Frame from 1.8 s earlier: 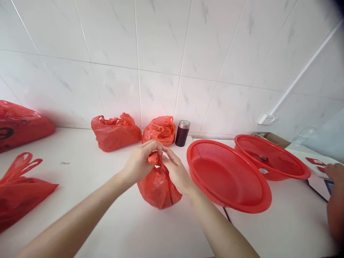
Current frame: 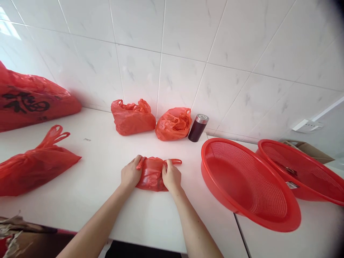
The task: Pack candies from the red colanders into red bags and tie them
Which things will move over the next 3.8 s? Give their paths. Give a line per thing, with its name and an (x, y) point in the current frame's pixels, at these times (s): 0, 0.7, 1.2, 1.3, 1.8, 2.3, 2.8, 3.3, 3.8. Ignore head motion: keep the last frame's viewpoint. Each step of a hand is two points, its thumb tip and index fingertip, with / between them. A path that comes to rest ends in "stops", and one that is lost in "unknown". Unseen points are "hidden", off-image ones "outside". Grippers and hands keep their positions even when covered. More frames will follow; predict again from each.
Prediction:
small red plastic bag: (152, 175) (157, 175) (156, 180) (155, 180) (153, 185) (149, 186) (147, 178) (123, 173) (40, 176)
left hand: (141, 162)/(143, 165) (144, 158)/(147, 163) (150, 162)/(151, 169) (150, 165)/(151, 169) (146, 168)/(148, 170) (138, 167)/(138, 175) (130, 160)/(127, 155) (134, 159)/(132, 162) (56, 142)/(55, 138)
right hand: (165, 165)/(163, 166) (171, 158)/(171, 163) (168, 169)/(167, 166) (169, 171)/(166, 166) (162, 168)/(158, 168) (164, 161)/(165, 173) (166, 161)/(167, 161) (179, 158)/(179, 153) (172, 161)/(173, 157)

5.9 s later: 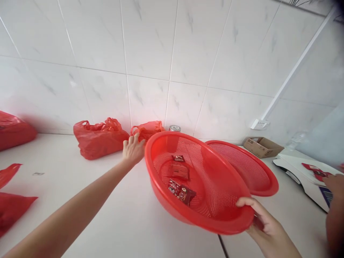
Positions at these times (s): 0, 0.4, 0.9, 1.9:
red plastic colander: (196, 183) (210, 178) (203, 173) (203, 173)
red bag stuffed with spare bags: hidden (146, 139) (139, 144) (134, 133)
bunch of red wrapped candies: (180, 179) (192, 177) (167, 163) (167, 163)
right hand: (237, 215)/(236, 204) (230, 216)/(235, 201) (150, 142)/(148, 144) (158, 170)/(156, 169)

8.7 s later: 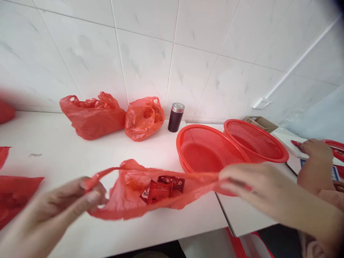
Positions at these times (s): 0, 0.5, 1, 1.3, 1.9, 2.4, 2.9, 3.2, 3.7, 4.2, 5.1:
small red plastic bag: (156, 192) (135, 222) (121, 188) (133, 188) (135, 180) (133, 194) (131, 197) (135, 191) (126, 184) (135, 181) (141, 171)
right hand: (221, 186)/(221, 191) (202, 137)/(196, 136) (131, 131)/(120, 120) (156, 141)/(155, 142) (144, 152)/(137, 147) (125, 178)/(127, 177) (129, 167)/(134, 166) (145, 151)/(151, 151) (150, 153)/(154, 156) (142, 167)/(147, 170) (150, 158)/(156, 161)

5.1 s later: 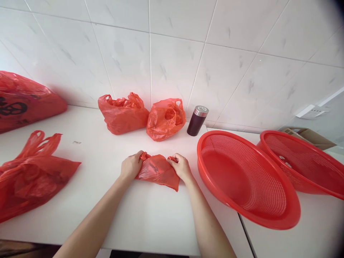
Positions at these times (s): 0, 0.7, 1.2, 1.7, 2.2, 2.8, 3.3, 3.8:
small red plastic bag: (158, 171) (158, 171) (149, 170) (119, 167) (147, 189) (150, 191) (153, 185) (150, 187)
left hand: (141, 158)/(145, 158) (141, 158)/(145, 159) (117, 153)/(123, 159) (114, 157)/(104, 152) (144, 183)/(146, 176) (138, 184)/(147, 174) (106, 171)/(108, 155) (149, 171)/(150, 170)
right hand: (168, 160)/(174, 164) (170, 160)/(171, 162) (180, 152)/(179, 161) (154, 170)/(152, 169) (160, 165)/(153, 165) (172, 157)/(163, 165) (177, 158)/(168, 165) (156, 172)/(156, 167)

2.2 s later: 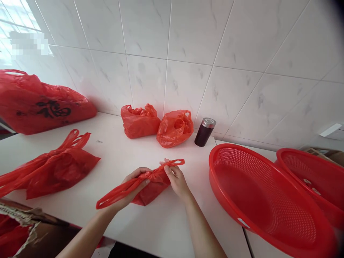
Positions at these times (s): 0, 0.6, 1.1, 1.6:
small red plastic bag: (152, 186) (155, 188) (158, 182) (155, 185)
left hand: (151, 180)/(152, 174) (146, 180)/(154, 174) (124, 162)/(125, 151) (156, 169)/(157, 169)
right hand: (166, 167)/(159, 166) (177, 160)/(168, 167) (181, 161)/(173, 167) (161, 172)/(162, 168)

